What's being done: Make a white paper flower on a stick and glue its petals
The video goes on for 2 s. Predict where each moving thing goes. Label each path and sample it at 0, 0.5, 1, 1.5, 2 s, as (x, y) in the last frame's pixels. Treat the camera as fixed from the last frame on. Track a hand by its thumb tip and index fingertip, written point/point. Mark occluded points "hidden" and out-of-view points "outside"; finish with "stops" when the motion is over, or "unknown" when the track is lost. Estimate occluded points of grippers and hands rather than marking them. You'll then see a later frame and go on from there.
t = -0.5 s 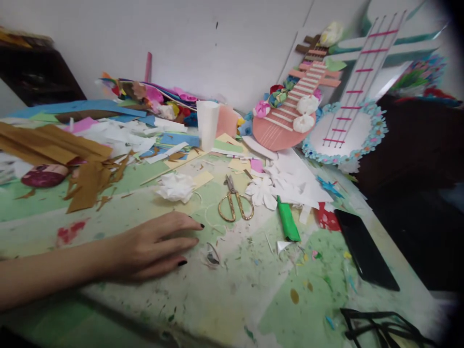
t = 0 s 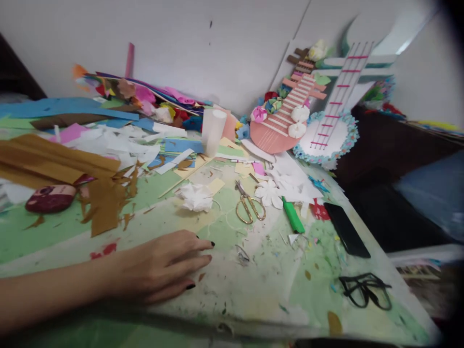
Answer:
blue hot glue gun: hidden outside (209, 253) (208, 254) (209, 276)
left hand: (186, 275)/(209, 263) (204, 283)/(221, 290) (198, 239)/(211, 243) (198, 249)/(209, 249) (210, 265)/(217, 266)

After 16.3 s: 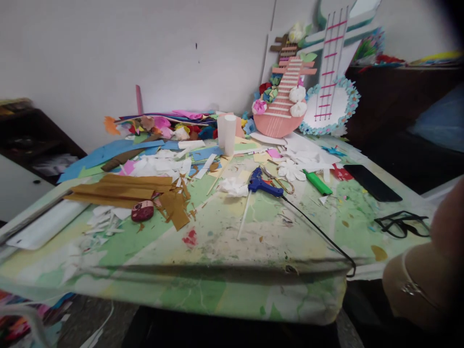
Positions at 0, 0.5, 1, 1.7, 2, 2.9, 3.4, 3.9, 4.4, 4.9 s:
blue hot glue gun: (260, 184) (260, 184) (258, 186) (282, 169) (293, 165) (288, 179) (295, 178) (293, 171) (303, 166) (307, 167)
white paper flower: (234, 188) (234, 188) (233, 194) (237, 182) (236, 184) (259, 202) (261, 201) (254, 194) (241, 194) (247, 206)

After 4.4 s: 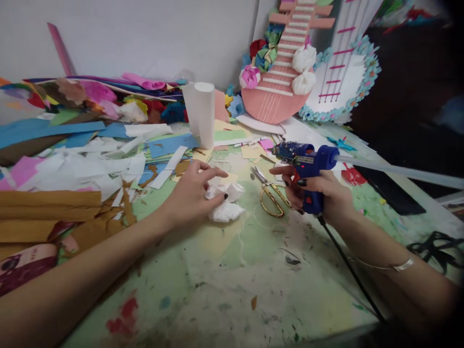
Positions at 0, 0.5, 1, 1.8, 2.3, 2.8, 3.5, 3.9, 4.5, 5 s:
blue hot glue gun: (307, 164) (308, 168) (291, 199) (280, 206) (278, 207) (280, 208) (276, 212) (275, 212) (275, 212) (280, 211)
white paper flower: (225, 202) (232, 219) (231, 219) (229, 220) stops
left hand: (224, 196)/(228, 179) (224, 208)/(224, 192) (225, 209)/(228, 200) (224, 207)/(227, 201) (226, 208)/(232, 204) stops
right hand: (300, 184)/(283, 175) (300, 186)/(294, 184) (286, 218)/(289, 222) (274, 226)/(275, 224) (272, 227)/(275, 224) (272, 231)/(269, 225) (271, 233)/(261, 225) unknown

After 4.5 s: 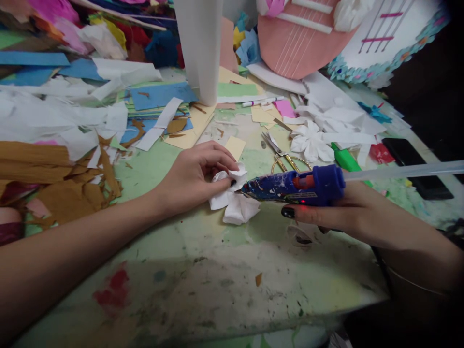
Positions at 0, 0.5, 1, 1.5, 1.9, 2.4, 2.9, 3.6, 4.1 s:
blue hot glue gun: (299, 188) (306, 186) (299, 187) (302, 187) (296, 188) (328, 180) (341, 176) (360, 171) hidden
left hand: (233, 178)/(239, 175) (232, 177)/(238, 175) (232, 178)/(239, 176) (231, 178)/(238, 176) (231, 178)/(238, 176) (229, 178)/(237, 177) (232, 181)/(240, 183) (230, 186)/(244, 191) (228, 186)/(243, 191)
right hand: (287, 212)/(275, 205) (290, 210)/(284, 207) (288, 211)/(278, 207) (291, 209)/(282, 207) (287, 212)/(287, 215) (310, 210)/(302, 198) unknown

